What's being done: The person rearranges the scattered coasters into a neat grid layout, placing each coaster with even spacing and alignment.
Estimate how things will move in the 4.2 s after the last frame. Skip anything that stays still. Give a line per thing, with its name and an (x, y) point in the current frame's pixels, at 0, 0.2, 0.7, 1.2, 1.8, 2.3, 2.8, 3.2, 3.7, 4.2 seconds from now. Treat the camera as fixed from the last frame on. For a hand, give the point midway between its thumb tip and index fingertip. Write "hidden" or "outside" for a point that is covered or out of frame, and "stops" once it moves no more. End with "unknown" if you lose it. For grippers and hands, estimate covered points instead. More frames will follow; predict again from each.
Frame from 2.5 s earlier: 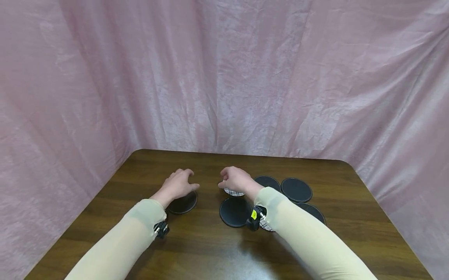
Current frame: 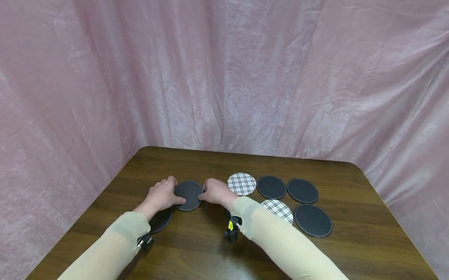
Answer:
dark brown round coaster: (188, 195) (189, 195) (194, 191) (205, 192) (208, 198) (209, 201) stops
left hand: (180, 194) (179, 194) (184, 190) (194, 192) (197, 198) (198, 202) (197, 202) (198, 204) (196, 200) (176, 194)
right hand: (200, 197) (200, 194) (204, 187) (214, 185) (220, 192) (220, 195) (220, 197) (220, 197) (220, 195) (209, 190)

